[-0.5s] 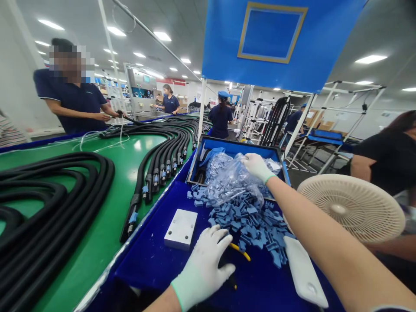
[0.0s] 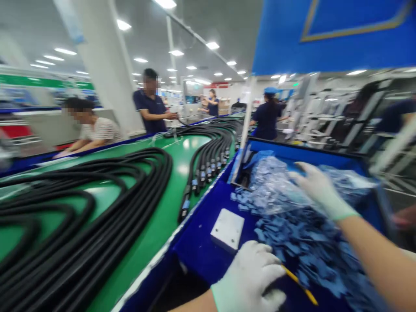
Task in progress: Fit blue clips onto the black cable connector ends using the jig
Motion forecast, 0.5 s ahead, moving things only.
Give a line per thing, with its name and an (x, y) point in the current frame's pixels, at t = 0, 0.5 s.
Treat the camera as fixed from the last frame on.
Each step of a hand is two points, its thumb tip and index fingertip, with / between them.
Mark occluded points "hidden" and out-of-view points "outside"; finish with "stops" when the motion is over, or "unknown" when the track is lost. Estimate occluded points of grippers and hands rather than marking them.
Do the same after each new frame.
left hand: (285, 297)/(289, 281) outside/(90, 269)
right hand: (291, 171)/(296, 162) (195, 206)/(191, 174)

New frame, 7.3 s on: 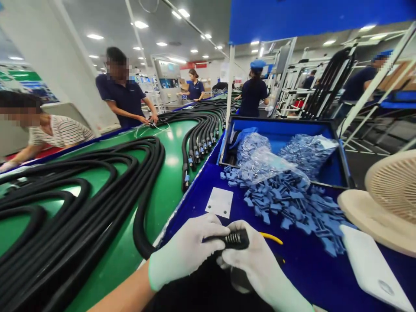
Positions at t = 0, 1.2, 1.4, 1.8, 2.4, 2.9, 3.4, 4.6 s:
black corrugated cable with connector: (140, 232) (147, 220) (167, 191) (193, 151) (201, 153) (200, 153) (161, 192) (161, 192)
black corrugated cable with connector: hidden hidden hidden hidden hidden hidden (114, 222) (139, 240)
small black rod tool: hidden (236, 272) (253, 246) (276, 211) (233, 193) (226, 194) (220, 195) hidden
blue plastic clip: hidden hidden hidden hidden (224, 194) (208, 189) (147, 229) (147, 229)
left hand: (221, 241)/(230, 243) (191, 226)/(187, 221) unknown
right hand: (224, 255)/(228, 234) (240, 266)/(234, 251) (268, 218)/(269, 218) (270, 208)/(263, 200) (230, 197)/(234, 202) (209, 196)/(219, 201) (212, 199)/(213, 205) (237, 271)/(228, 251)

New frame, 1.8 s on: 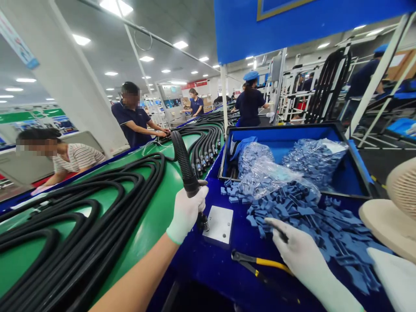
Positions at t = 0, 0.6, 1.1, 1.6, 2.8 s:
black corrugated cable with connector: (187, 172) (196, 172) (195, 172) (159, 215) (159, 215)
black corrugated cable with connector: hidden hidden hidden (108, 253) (123, 281)
small black rod tool: (282, 235) (229, 216) (222, 217) (216, 217) hidden
blue plastic clip: hidden (223, 215) (207, 209) (142, 260) (142, 260)
left hand: (207, 187)/(206, 183) (212, 192)/(210, 189) (208, 191)/(206, 190) (124, 259)/(123, 252) (172, 305)/(187, 297)
right hand: (275, 231)/(267, 220) (224, 222)/(230, 228) (204, 220)/(216, 225) (208, 223)/(211, 229) outside/(226, 291)

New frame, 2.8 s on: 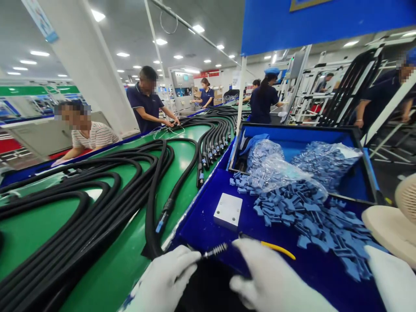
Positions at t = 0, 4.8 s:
left hand: (191, 263)/(203, 259) (235, 289)/(242, 246)

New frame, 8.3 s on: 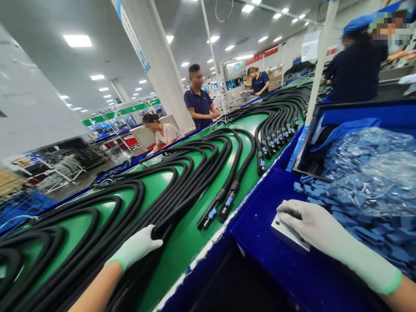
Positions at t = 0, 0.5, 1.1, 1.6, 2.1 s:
black corrugated cable with connector: (162, 227) (141, 201) (226, 213) (232, 216) (242, 208)
small black rod tool: (292, 213) (286, 229) (332, 258) (381, 287) (302, 254)
left hand: (161, 241)/(157, 226) (149, 192)/(152, 195) (253, 271)/(267, 289) (277, 245)/(276, 234) (299, 254)/(299, 243)
right hand: (284, 214)/(279, 215) (269, 231)/(263, 223) (286, 296)/outside outside (321, 285)/(295, 262)

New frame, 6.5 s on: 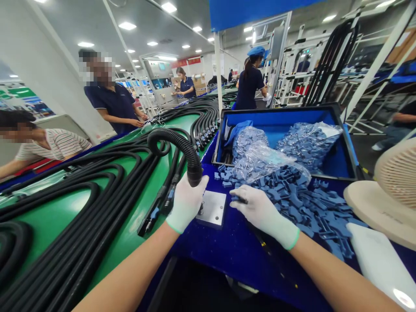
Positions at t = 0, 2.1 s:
black corrugated cable with connector: (192, 160) (173, 170)
small black rod tool: (239, 199) (207, 203)
left hand: (208, 177)/(203, 173) (175, 183)/(172, 179)
right hand: (234, 202)/(229, 195) (206, 205)/(200, 208)

